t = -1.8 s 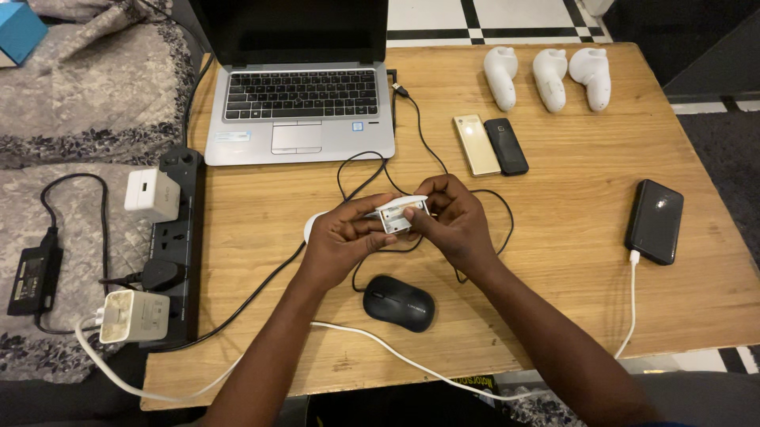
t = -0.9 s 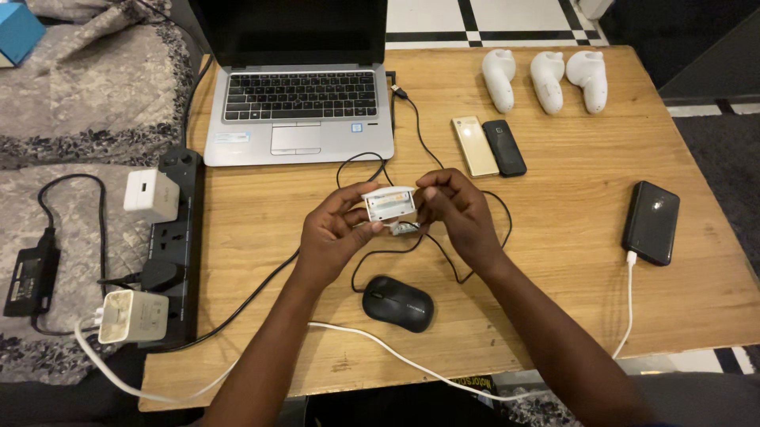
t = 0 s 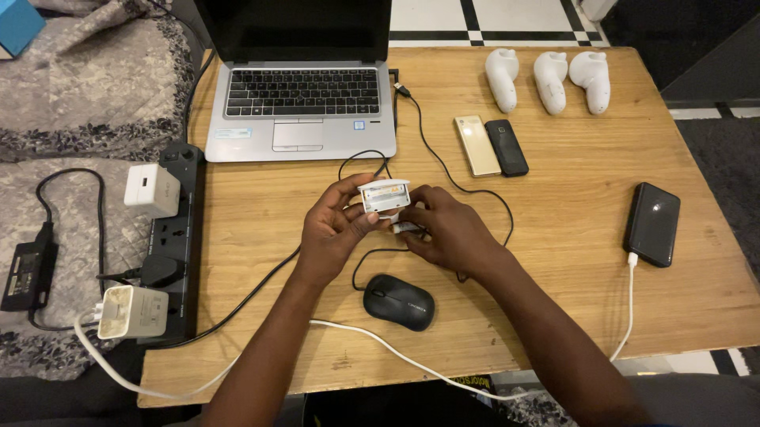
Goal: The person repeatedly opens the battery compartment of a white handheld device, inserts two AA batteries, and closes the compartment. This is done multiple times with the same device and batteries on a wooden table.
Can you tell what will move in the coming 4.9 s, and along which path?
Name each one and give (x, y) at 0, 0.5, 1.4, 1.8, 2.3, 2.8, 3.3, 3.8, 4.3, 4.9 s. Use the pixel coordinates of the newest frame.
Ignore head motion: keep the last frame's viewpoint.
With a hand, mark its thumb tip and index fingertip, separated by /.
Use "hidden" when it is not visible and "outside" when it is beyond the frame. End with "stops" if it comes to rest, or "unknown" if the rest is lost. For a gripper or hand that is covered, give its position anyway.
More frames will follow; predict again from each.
white AA battery: (406, 227) (409, 228) (424, 196) (410, 198) (396, 205) (391, 204) (390, 207) (389, 208) (395, 212) (397, 213)
white AA battery: (385, 192) (385, 192) (384, 191) (384, 192) (388, 194) (387, 195) (387, 196) (386, 198) (392, 204) (395, 204)
left hand: (376, 215)/(371, 179) (376, 215)/(371, 179) (376, 216)/(370, 180) (378, 217)/(371, 180) (379, 218)/(374, 181) (378, 219)/(372, 184) (380, 223)/(373, 187) (378, 224)/(371, 188) (383, 227)/(377, 195) (384, 226)/(380, 194)
right hand: (403, 239)/(400, 220) (403, 240)/(403, 224) (438, 193)/(428, 180) (424, 205)/(419, 188) (412, 217)/(411, 197) (413, 215)/(416, 203) (411, 216)/(416, 207) (409, 216)/(413, 209) (413, 214)/(420, 214) (413, 213)/(425, 209)

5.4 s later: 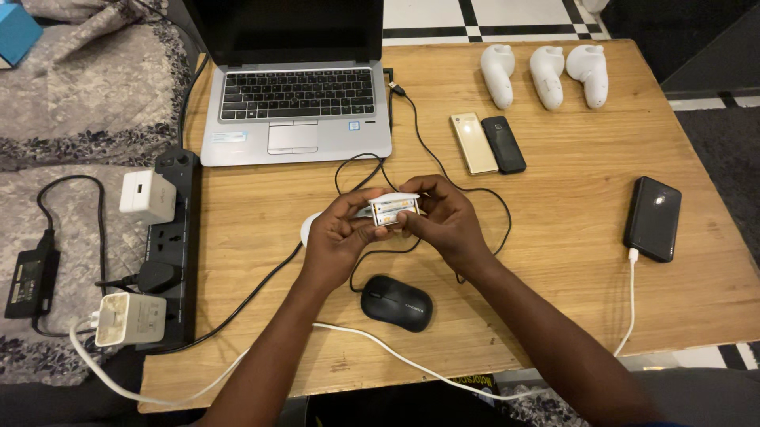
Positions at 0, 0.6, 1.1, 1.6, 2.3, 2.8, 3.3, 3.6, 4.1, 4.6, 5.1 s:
white battery holder: (394, 209) (394, 208) (412, 184) (406, 187) (396, 196) (397, 196) (404, 191) (407, 188) (407, 185) (400, 196) (403, 192)
white handheld controller: (354, 213) (354, 213) (354, 213) (353, 221) (354, 221) (354, 214) (349, 201) (351, 200) (366, 207) (373, 220) (377, 217)
white AA battery: (395, 216) (395, 215) (411, 192) (405, 193) (393, 205) (395, 204) (403, 198) (407, 196) (405, 194) (399, 205) (403, 201)
white AA battery: (394, 206) (394, 205) (411, 182) (405, 184) (393, 196) (395, 197) (403, 188) (407, 186) (405, 186) (397, 196) (403, 192)
left hand: (383, 229)/(380, 194) (382, 226)/(379, 190) (337, 204)/(332, 177) (358, 239)/(353, 200) (355, 238)/(346, 202) (350, 223)/(348, 196) (358, 222)/(340, 184) (357, 226)/(338, 184) (372, 227)/(358, 194) (366, 211)/(365, 199) (365, 217)/(368, 195)
right hand: (402, 216)/(406, 190) (403, 215)/(405, 191) (431, 182)/(427, 171) (425, 187)/(421, 171) (410, 200)/(407, 183) (415, 197)/(410, 182) (424, 190)/(419, 176) (428, 187)/(423, 172) (427, 188)/(425, 173) (418, 197)/(414, 183) (425, 189)/(418, 178)

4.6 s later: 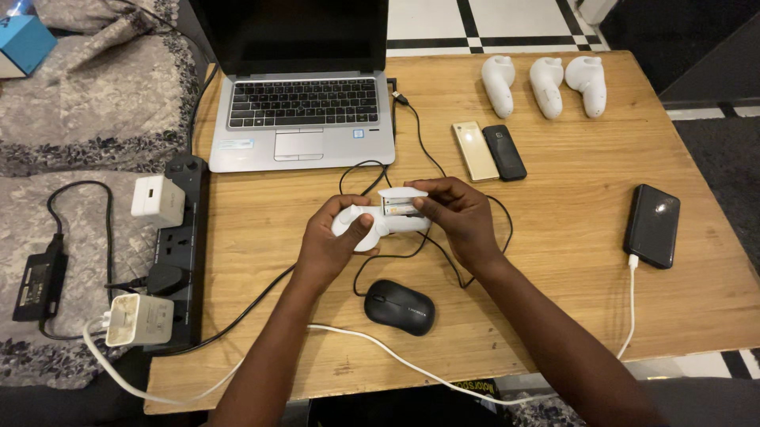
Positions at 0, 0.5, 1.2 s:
left hand: (370, 215)/(368, 203) (369, 220)/(371, 199) (338, 200)/(359, 207)
right hand: (421, 201)/(417, 188) (427, 194)/(421, 184) (402, 240)/(397, 186)

